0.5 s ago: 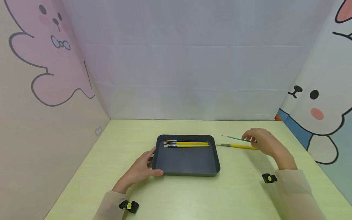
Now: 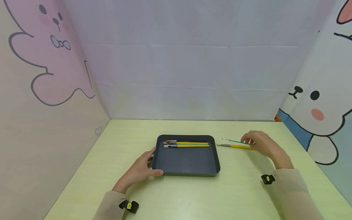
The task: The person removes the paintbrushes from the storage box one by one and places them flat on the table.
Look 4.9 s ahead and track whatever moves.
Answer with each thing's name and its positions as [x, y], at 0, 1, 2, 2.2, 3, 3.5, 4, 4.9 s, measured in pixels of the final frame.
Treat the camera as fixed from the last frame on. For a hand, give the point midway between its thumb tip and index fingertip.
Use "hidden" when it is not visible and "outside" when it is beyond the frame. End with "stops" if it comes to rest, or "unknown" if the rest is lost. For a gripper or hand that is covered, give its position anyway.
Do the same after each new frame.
thin teal paintbrush: [241, 142] [240, 147] [241, 149] [241, 149] [241, 149] [242, 150] [233, 149] [233, 149]
right hand: [245, 143] [242, 148] [241, 149] [241, 149] [241, 150] [243, 148] [239, 146] [228, 139]

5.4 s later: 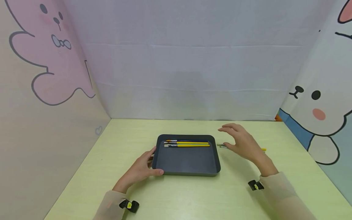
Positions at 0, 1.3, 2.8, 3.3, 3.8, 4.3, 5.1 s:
right hand: [221, 137] [191, 137] [186, 148] [187, 149] [188, 149] [189, 148] [195, 142]

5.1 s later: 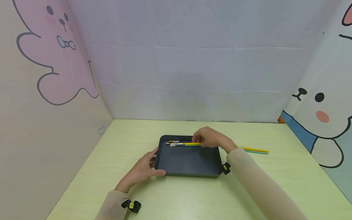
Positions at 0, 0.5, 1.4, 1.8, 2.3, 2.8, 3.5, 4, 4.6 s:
yellow flat paintbrush: [194, 144] [202, 142] [222, 145] [231, 147] [242, 144] [243, 147] [243, 149] stops
right hand: [197, 143] [204, 142] [224, 146] [233, 147] [244, 146] [245, 149] [247, 151] stops

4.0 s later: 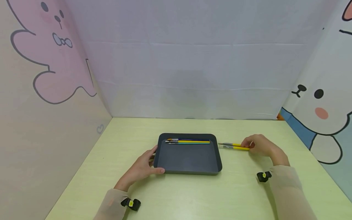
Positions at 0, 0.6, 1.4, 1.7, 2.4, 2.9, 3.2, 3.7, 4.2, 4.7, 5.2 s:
right hand: [245, 150] [245, 150] [245, 150] [245, 150] [245, 148] [240, 142] [234, 140] [225, 136] [215, 137] [207, 139] [192, 139]

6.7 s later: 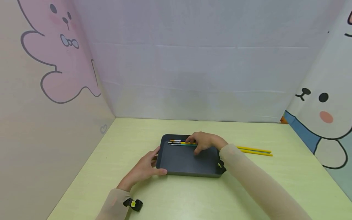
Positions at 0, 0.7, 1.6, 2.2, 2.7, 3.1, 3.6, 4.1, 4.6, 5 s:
teal paintbrush with silver ferrule: [191, 145] [192, 145] [191, 148] [192, 150] [192, 150] [194, 145] [198, 141] [213, 140] [227, 141] [234, 143]
right hand: [188, 148] [189, 149] [190, 150] [192, 148] [193, 148] [194, 143] [201, 140] [217, 140] [231, 141] [237, 144]

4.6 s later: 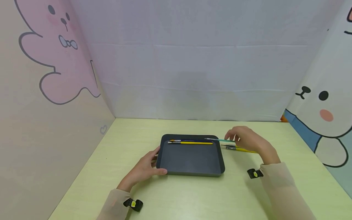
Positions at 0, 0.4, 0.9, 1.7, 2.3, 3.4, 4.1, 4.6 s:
teal paintbrush with silver ferrule: [227, 141] [234, 143] [243, 142] [244, 147] [244, 150] stops
right hand: [231, 141] [237, 144] [246, 143] [247, 149] [246, 151] [247, 152] [245, 147] [238, 144]

